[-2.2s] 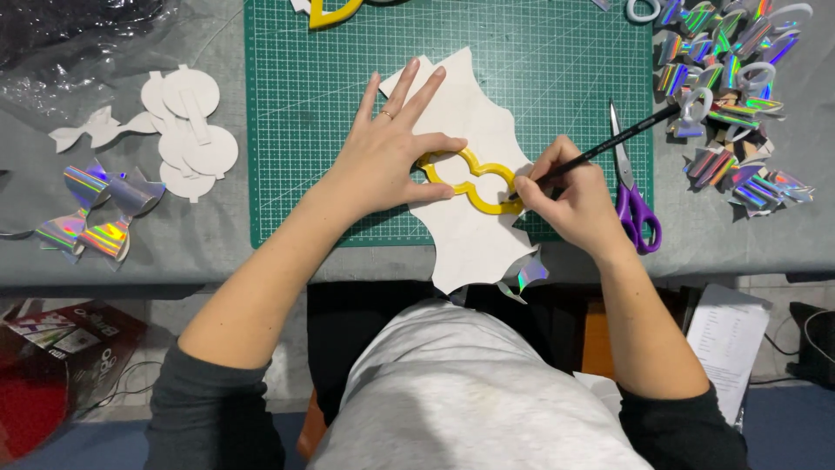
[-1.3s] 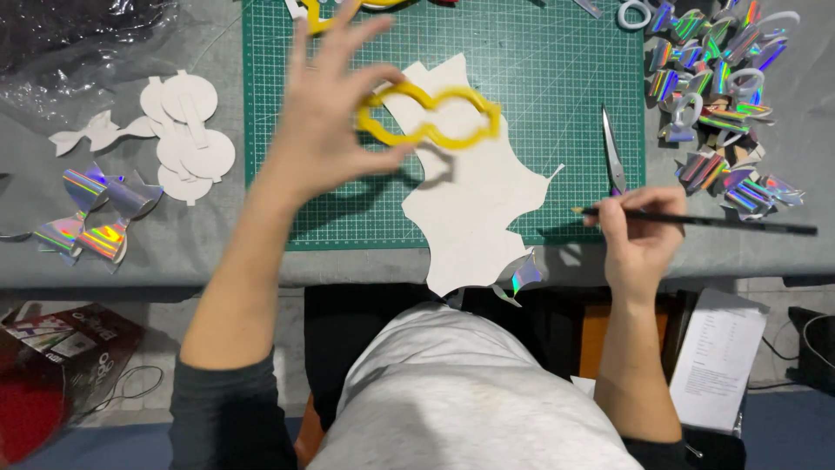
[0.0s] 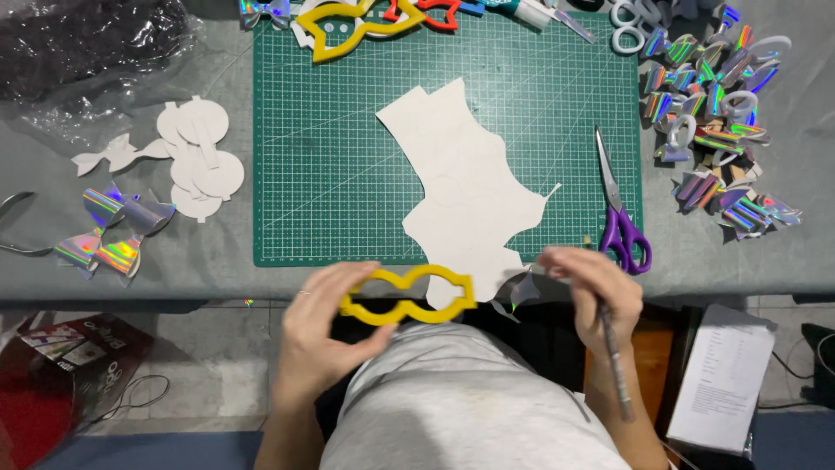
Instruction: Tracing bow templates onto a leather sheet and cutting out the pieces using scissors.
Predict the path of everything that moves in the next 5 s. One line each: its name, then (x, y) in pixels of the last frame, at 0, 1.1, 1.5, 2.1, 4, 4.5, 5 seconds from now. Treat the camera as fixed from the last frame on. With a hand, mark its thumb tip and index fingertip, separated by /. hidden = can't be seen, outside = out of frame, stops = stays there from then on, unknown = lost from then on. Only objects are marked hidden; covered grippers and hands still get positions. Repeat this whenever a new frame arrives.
yellow double-lobed bow template: (407, 295) (575, 92) (555, 89) (537, 82) stops
black pencil: (608, 334) (600, 170) (601, 178) (459, 187) hidden hidden (485, 4)
white leather sheet: (463, 193) (458, 202) (456, 210) (401, 234) (414, 209) stops
left hand: (387, 317)/(362, 264) (454, 326)/(459, 282) (407, 303)/(444, 279) (343, 262)/(324, 240) (322, 316)/(319, 309) (375, 319)/(373, 305) (382, 319)/(380, 306)
right hand: (585, 259)/(570, 249) (608, 126)/(632, 95) (581, 103)/(572, 85) (456, 178)/(469, 127) unknown

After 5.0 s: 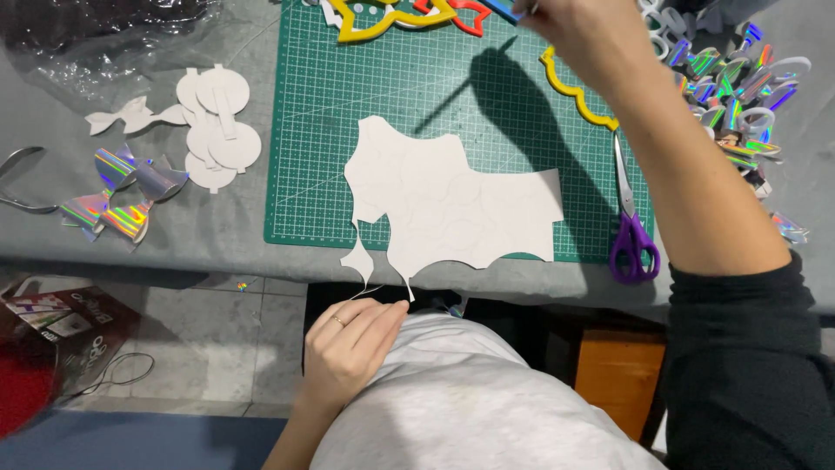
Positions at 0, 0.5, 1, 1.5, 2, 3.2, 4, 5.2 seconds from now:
black pencil: (532, 8) (459, 42) (461, 44) (461, 44) (461, 44) (461, 44) hidden hidden
white leather sheet: (444, 206) (444, 206) (444, 206) (444, 206) (444, 206) (449, 222) (419, 195) (432, 182)
purple-handled scissors: (628, 213) (628, 213) (637, 213) (618, 235) (650, 202) (570, 172) (577, 204) (518, 253)
left hand: (399, 314)/(399, 301) (407, 321)/(407, 309) (445, 341)/(449, 329) (466, 344)/(472, 329) (473, 346)/(483, 331) (507, 280)/(502, 237) (489, 238)/(484, 234) (495, 223)/(494, 234)
right hand: (534, 9)/(545, 2) (489, 48)/(506, 33) (616, 237)/(636, 223) (629, 273)/(650, 230) (589, 224)/(613, 205) (552, 215)/(554, 188) (502, 240)/(532, 227) (493, 319)/(482, 296)

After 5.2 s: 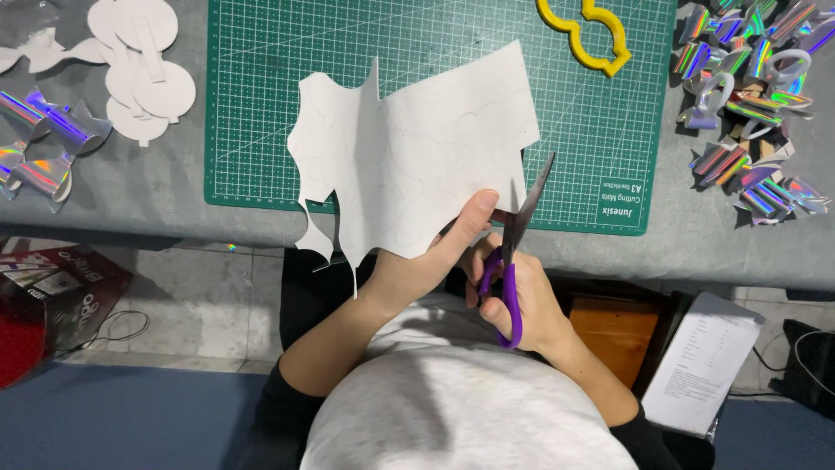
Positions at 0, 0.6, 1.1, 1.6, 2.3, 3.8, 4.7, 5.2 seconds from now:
white leather sheet: (411, 159) (416, 163) (417, 164) (437, 166) (445, 164) (462, 173) (470, 176) (472, 176)
purple-handled scissors: (509, 245) (514, 254) (514, 259) (518, 256) (525, 261) (537, 261) (541, 259) (546, 260)
left hand: (489, 205)/(489, 217) (492, 209)/(489, 203) (486, 209)/(480, 186) (497, 217)/(489, 190) (497, 222)/(488, 188) (501, 238)/(493, 194) (499, 248)/(495, 208) (499, 249)/(491, 209)
right hand: (485, 313)/(479, 282) (495, 319)/(490, 293) (491, 322)/(497, 301) (499, 325)/(497, 290) (502, 327)/(518, 302) (523, 332)/(539, 302) (534, 332)/(545, 296) (535, 332)/(562, 296)

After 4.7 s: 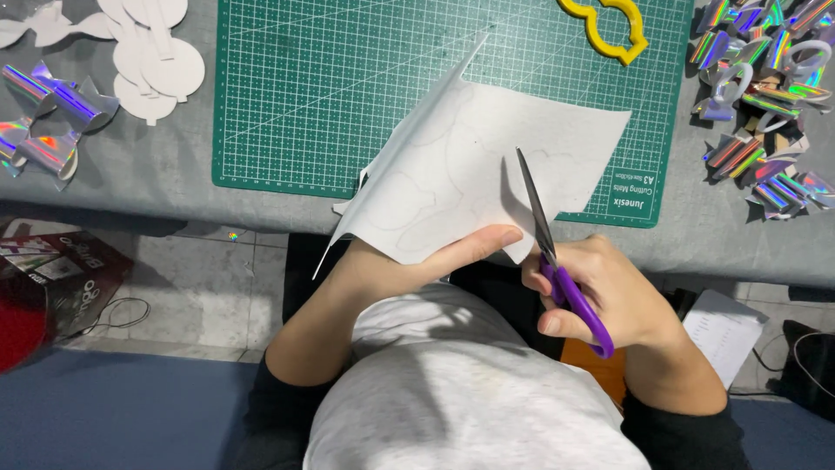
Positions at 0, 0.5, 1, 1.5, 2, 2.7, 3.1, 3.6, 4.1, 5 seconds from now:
white leather sheet: (479, 170) (481, 170) (481, 172) (474, 173) (482, 189) (476, 210) (475, 214) (478, 215) (482, 217) (526, 244)
purple-handled scissors: (549, 256) (554, 257) (555, 258) (565, 254) (557, 251) (545, 234) (544, 234) (544, 234) (539, 231) (555, 204)
left hand: (509, 244)/(505, 203) (509, 244)/(501, 203) (505, 247)/(500, 202) (422, 316)/(445, 236) (489, 210)/(486, 171) (503, 185)/(475, 191) (505, 183)/(479, 189) (506, 181)/(476, 188) (516, 189)/(494, 178) (534, 194)/(515, 196)
right hand: (541, 330)/(552, 294) (542, 329)/(569, 294) (543, 330)/(577, 295) (561, 324)/(595, 284) (541, 306)/(562, 294) (516, 300)/(505, 262) (515, 299)/(509, 272) (519, 292)/(517, 269) (518, 291)/(525, 282) (459, 239)/(452, 205)

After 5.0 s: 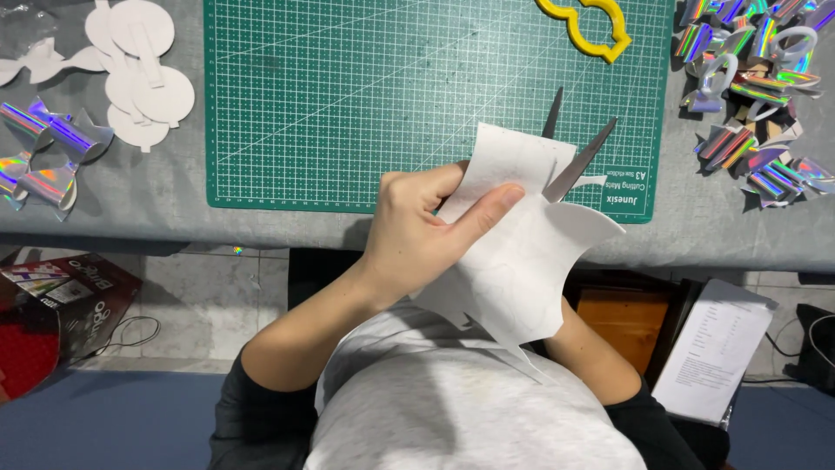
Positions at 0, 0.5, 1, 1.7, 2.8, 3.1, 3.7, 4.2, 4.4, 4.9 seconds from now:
white leather sheet: (511, 248) (515, 249) (511, 241) (508, 245) (507, 245) (507, 247) (503, 249) (499, 252) (496, 253) (492, 250)
purple-handled scissors: (541, 206) (543, 208) (542, 210) (543, 217) (547, 227) (547, 234) (557, 238) stops
left hand: (516, 200)/(499, 201) (514, 200)/(487, 217) (517, 183)/(503, 180) (516, 184)/(503, 181) (515, 188)/(490, 202) (518, 201)/(508, 200) (517, 204)/(489, 217) (522, 207)/(502, 215) (520, 207)/(503, 213) (518, 203)/(511, 205)
right hand: (448, 245)/(440, 212) (454, 233)/(445, 211) (448, 220)/(447, 192) (469, 217)/(468, 158) (525, 298)/(511, 258) (536, 305)/(521, 270) (548, 301)/(530, 262) (546, 308)/(538, 262) (544, 306)/(542, 262) (541, 290)/(540, 255)

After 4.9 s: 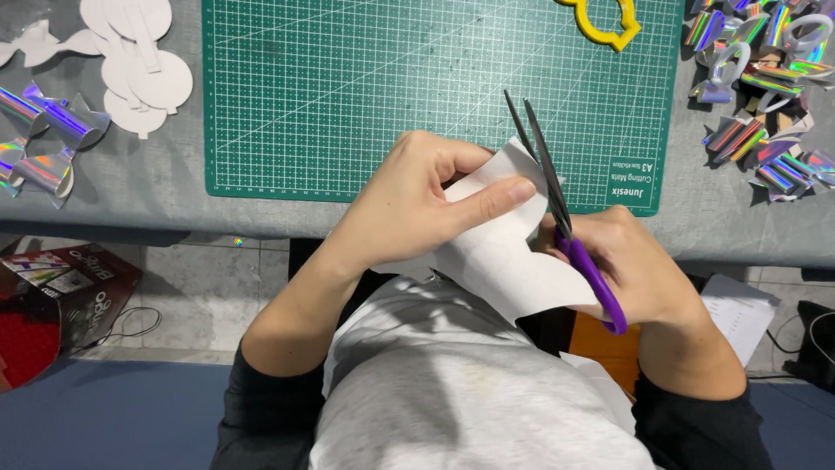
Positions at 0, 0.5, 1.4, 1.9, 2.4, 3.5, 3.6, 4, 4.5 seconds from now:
white leather sheet: (496, 243) (376, 235) (447, 126) (438, 116) (451, 121) (447, 129) (446, 129) (450, 132) (456, 139)
purple-handled scissors: (564, 227) (576, 166) (657, 153) (632, 149) (638, 163) (511, 223) (511, 223) (517, 229) (525, 240)
left hand: (523, 194)/(516, 197) (390, 193)/(401, 190) (528, 215)/(537, 146) (503, 266)/(496, 224) (490, 207)/(479, 176) (497, 197)/(482, 181) (500, 197)/(482, 175) (495, 200)/(480, 175) (495, 214)/(478, 173)
right hand: (544, 284)/(543, 249) (534, 199)/(556, 189) (563, 190)/(607, 188) (542, 183)/(590, 181) (543, 197)/(583, 198) (481, 308)/(469, 253) (480, 306)/(471, 253) (493, 313)/(484, 268) (497, 321)/(515, 290)

